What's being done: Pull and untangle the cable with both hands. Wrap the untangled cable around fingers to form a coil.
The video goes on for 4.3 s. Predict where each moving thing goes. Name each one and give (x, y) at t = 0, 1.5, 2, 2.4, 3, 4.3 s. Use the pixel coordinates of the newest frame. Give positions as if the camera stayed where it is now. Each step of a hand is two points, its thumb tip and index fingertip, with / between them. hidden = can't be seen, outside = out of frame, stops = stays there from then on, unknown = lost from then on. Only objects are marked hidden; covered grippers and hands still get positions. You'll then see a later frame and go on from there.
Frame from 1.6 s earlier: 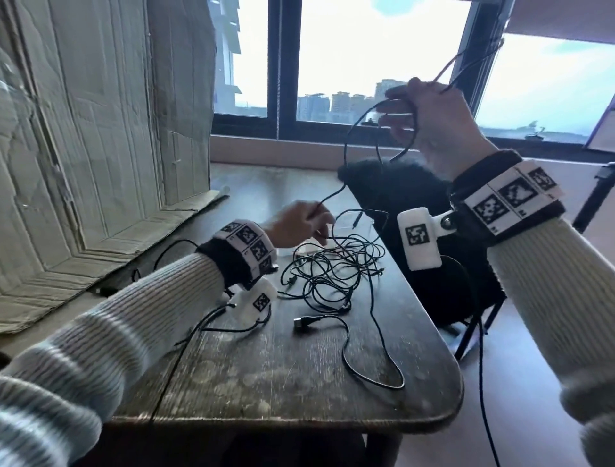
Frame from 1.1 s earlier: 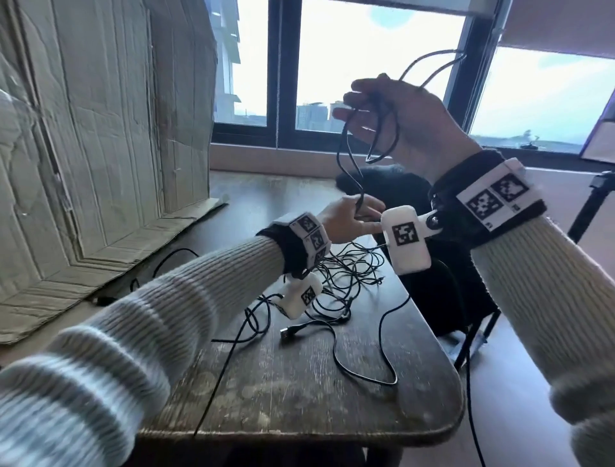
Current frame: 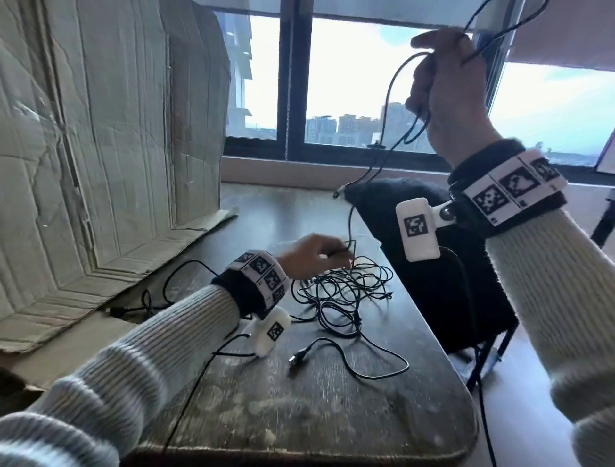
thin black cable: (399, 135) (387, 166) (349, 216) (315, 227) (352, 224) (343, 218)
left hand: (348, 260)/(354, 259) (335, 275)/(338, 281) (297, 211)/(300, 210) (308, 206)/(309, 203) (278, 175)/(283, 188) (329, 180)/(333, 223)
right hand: (443, 45)/(415, 53) (415, 125)/(409, 131) (365, 169)/(362, 178) (314, 203)/(310, 207) (362, 177)/(349, 177) (333, 187)/(331, 184)

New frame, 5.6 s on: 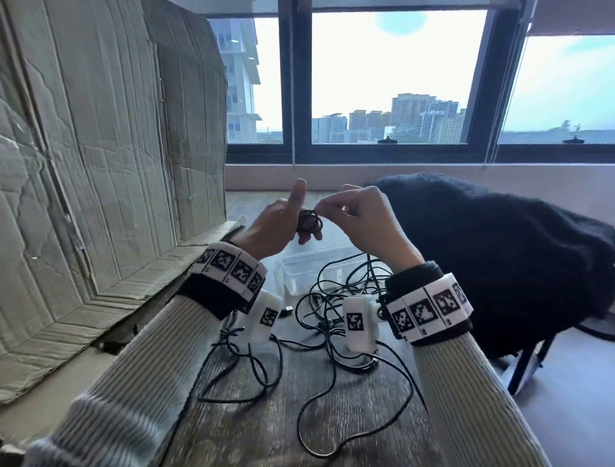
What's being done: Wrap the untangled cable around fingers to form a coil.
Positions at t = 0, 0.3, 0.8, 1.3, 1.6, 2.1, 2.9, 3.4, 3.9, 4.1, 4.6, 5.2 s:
thin black cable: (317, 223) (313, 201) (279, 227) (308, 225) (290, 207) (286, 215) (278, 210) (298, 225) (294, 227) (282, 218) (222, 209) (261, 210)
left hand: (305, 180)/(317, 236) (304, 181)/(301, 212) (251, 167)/(272, 188) (332, 232)/(313, 250) (285, 178)/(298, 199) (277, 183)/(292, 204) (267, 176)/(289, 196) (290, 192)/(299, 236) (299, 201)/(307, 220) (271, 190)/(294, 203) (207, 183)/(220, 192) (245, 168)/(257, 184)
right hand: (318, 207)/(313, 213) (332, 203)/(332, 207) (297, 256)/(291, 268) (334, 202)/(326, 212) (332, 210)/(328, 217) (319, 233)/(320, 247) (326, 217)/(320, 227) (304, 242)/(304, 252) (339, 214)/(336, 225) (323, 233)/(316, 238) (363, 204)/(359, 216) (291, 239)/(285, 260)

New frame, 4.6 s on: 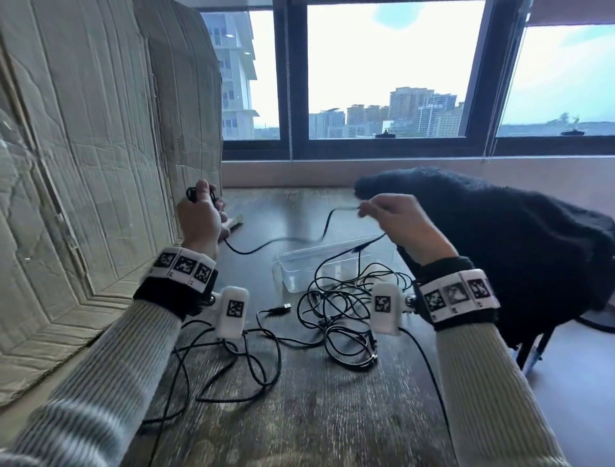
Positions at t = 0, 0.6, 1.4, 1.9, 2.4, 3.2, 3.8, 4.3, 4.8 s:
thin black cable: (216, 207) (257, 207) (291, 231) (253, 212) (293, 237) (275, 219) (259, 229) (258, 222) (267, 224)
left hand: (201, 180)/(215, 190) (239, 165)/(252, 181) (300, 207)/(310, 225) (233, 187)/(250, 193) (289, 201)/(304, 247) (263, 196)/(281, 192) (227, 183)/(254, 204) (241, 195)/(254, 200) (254, 210)/(257, 207)
right hand: (360, 199)/(357, 212) (288, 237)/(282, 258) (319, 212)/(323, 218) (291, 248)/(277, 247) (294, 247)/(299, 247) (298, 226)/(296, 239) (276, 244)/(268, 251) (272, 242)/(263, 236) (274, 237)/(276, 226)

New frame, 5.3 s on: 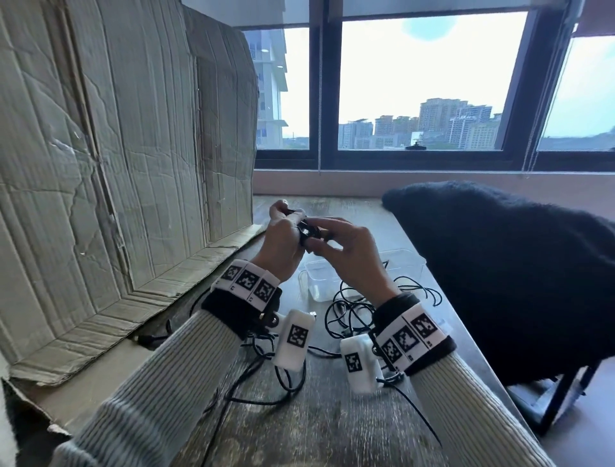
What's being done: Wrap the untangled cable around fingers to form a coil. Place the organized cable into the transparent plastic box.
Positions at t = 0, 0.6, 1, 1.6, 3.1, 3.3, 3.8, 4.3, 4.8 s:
thin black cable: (307, 230) (322, 235) (326, 246) (330, 239) (382, 240) (403, 234) (400, 254) (401, 265) (403, 266)
left hand: (299, 217)/(294, 204) (308, 214)/(319, 207) (320, 225)/(321, 221) (318, 221)/(323, 213) (336, 252)/(338, 244) (302, 257)/(305, 251) (292, 268)/(297, 263) (283, 267)/(289, 263) (284, 266)/(289, 262)
right hand: (308, 240)/(306, 221) (333, 237)/(324, 223) (336, 248)/(335, 225) (355, 217)/(348, 211) (381, 236)/(384, 228) (405, 232)/(411, 226) (409, 251)/(409, 247) (403, 264)/(407, 260) (411, 269)/(415, 262)

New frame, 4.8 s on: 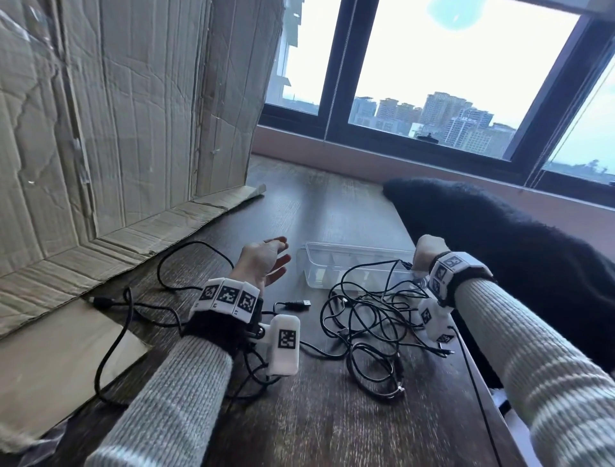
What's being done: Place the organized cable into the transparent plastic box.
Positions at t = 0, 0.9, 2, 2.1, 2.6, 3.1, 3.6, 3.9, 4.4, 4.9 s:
thin black cable: (409, 266) (420, 280) stops
thick black cable: (367, 337) (357, 352) (339, 248) (341, 248) (351, 301) (366, 278) (435, 234) (432, 224) (365, 317) (292, 311)
left hand: (284, 244)/(291, 241) (315, 255)/(321, 260) (257, 207)/(260, 202) (256, 209)/(259, 205) (323, 242)/(341, 230) (340, 239)/(349, 230) (347, 271)/(351, 281) (322, 232)/(327, 235) (320, 221)/(323, 224) (268, 209)/(266, 213)
right hand: (415, 270)/(419, 263) (370, 339)/(349, 289) (414, 253)/(409, 257) (421, 250)/(425, 261) (400, 236)/(390, 224) (388, 224)/(378, 221) (465, 185)/(449, 182) (460, 209)/(453, 201) (378, 249)/(369, 236) (355, 286)/(325, 280)

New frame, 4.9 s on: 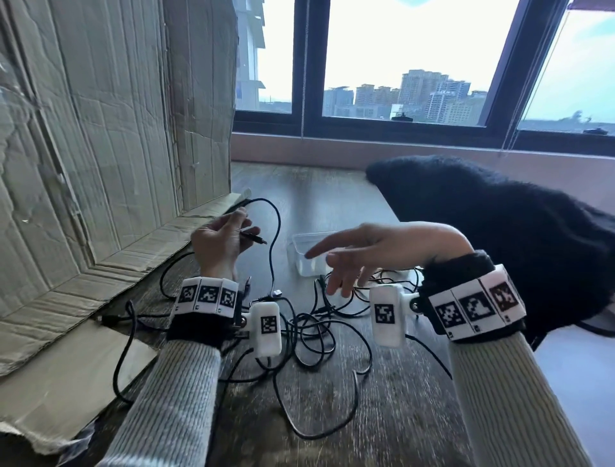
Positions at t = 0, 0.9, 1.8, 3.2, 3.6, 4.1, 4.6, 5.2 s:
thick black cable: (277, 294) (319, 231) (354, 185) (278, 249) (268, 248) (281, 239) (297, 248) (286, 245)
left hand: (247, 209)/(245, 213) (206, 206)/(217, 209) (287, 235)/(300, 244) (224, 199)/(245, 194) (242, 206)/(260, 199) (273, 217)/(288, 203) (299, 222)/(268, 182) (287, 215)/(298, 209)
right hand: (325, 261)/(304, 263) (398, 246)/(375, 253) (380, 173)/(369, 169) (327, 263)/(313, 261) (325, 251)/(318, 259) (310, 255)/(302, 223) (325, 204)/(318, 196) (318, 212)/(322, 218)

